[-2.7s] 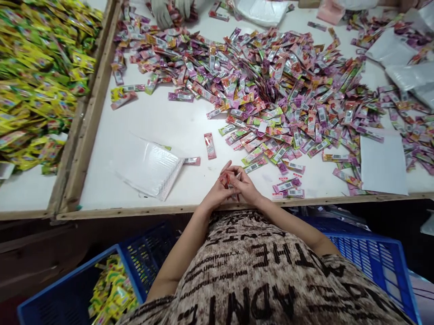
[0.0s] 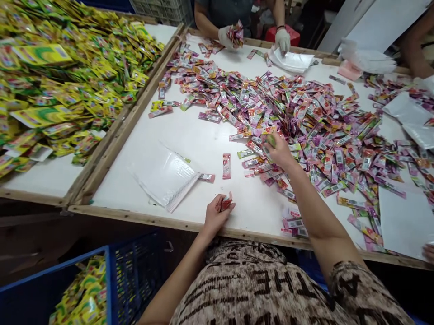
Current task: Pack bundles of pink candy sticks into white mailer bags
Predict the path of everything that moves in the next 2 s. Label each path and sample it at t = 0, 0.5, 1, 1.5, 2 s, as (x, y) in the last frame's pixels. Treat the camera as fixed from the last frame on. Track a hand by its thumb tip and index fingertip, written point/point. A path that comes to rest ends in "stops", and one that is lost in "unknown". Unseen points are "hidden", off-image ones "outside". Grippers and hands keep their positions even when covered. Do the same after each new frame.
bundle of pink-red candy sticks: (224, 204) (214, 203) (243, 211) (217, 210) (217, 215)
bunch of green candy sticks: (270, 140) (257, 141) (251, 200) (222, 201) (222, 206)
left hand: (234, 205)/(228, 204) (228, 202)/(225, 203) (255, 219)/(251, 199) (231, 208)/(219, 206) (223, 214)/(219, 207)
right hand: (264, 145)/(263, 143) (243, 146)/(246, 143) (243, 202)/(244, 187) (296, 169)/(292, 164) (269, 171)/(267, 171)

